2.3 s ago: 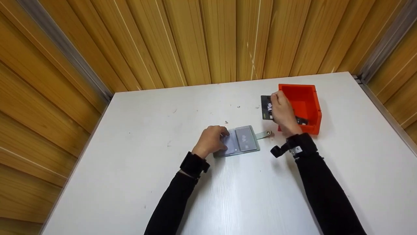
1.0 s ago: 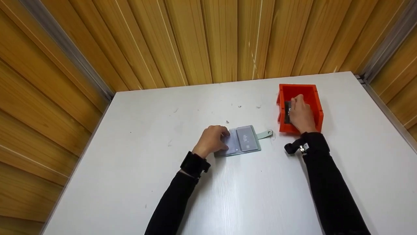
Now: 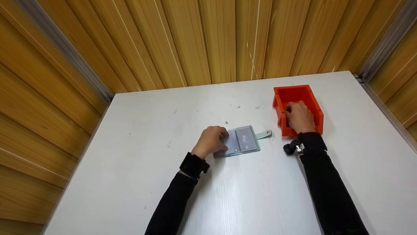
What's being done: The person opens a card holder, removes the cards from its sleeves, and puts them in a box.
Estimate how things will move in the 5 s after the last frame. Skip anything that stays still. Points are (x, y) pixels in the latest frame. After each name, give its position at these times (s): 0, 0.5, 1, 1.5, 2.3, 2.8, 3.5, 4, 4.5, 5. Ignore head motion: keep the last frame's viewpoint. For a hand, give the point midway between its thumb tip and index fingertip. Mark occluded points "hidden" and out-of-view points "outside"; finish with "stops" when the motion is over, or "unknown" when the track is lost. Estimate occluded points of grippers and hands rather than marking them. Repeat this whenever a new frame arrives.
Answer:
left hand: (231, 146) (231, 145) (231, 146) (230, 145) (230, 145) (229, 138) (233, 141) (241, 147) (240, 137) (239, 136)
right hand: (289, 113) (290, 113) (291, 112) (261, 107) (248, 138) (244, 133) (239, 143) (250, 141) stops

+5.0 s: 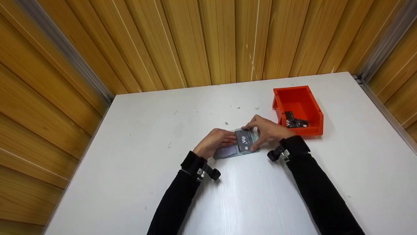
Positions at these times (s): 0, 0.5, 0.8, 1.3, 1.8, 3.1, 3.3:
black VIP card: (244, 140) (244, 140) (244, 140) (245, 139) (244, 139) (231, 139) (228, 139)
left hand: (239, 137) (240, 137) (240, 137) (240, 140) (242, 139) (229, 140) (225, 140)

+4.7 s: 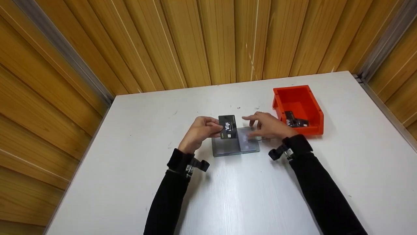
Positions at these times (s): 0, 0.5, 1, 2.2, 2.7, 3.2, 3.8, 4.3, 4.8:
black VIP card: (227, 127) (232, 128) (233, 129) (301, 100) (289, 112) hidden hidden hidden (292, 120)
left hand: (225, 129) (230, 130) (233, 131) (232, 143) stops
right hand: (248, 129) (237, 118) (239, 120) (311, 90) (295, 102) (287, 112) (288, 114) (290, 98) (248, 127)

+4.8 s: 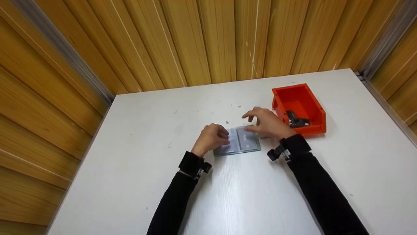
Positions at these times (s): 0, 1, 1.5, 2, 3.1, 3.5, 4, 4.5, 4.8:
left hand: (232, 142) (230, 136) (231, 132) (234, 142) (241, 134) (242, 136) (243, 137) (242, 138) (238, 138)
right hand: (248, 126) (245, 132) (238, 142) (248, 140) (253, 140) stops

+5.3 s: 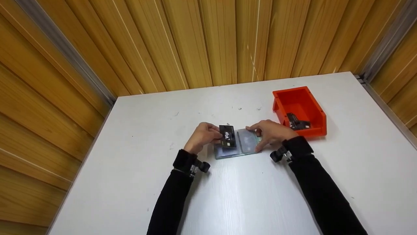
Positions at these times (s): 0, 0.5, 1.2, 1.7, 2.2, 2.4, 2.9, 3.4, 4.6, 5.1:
black VIP card: (227, 136) (226, 128) (229, 127) (236, 130) (260, 114) (280, 106) (298, 106) (289, 117) hidden (294, 121)
left hand: (225, 137) (221, 130) (225, 128) (234, 132) (229, 142) stops
right hand: (254, 142) (254, 142) (245, 117) (241, 120) (266, 103) (287, 94) (310, 94) (293, 109) (285, 99) (250, 134)

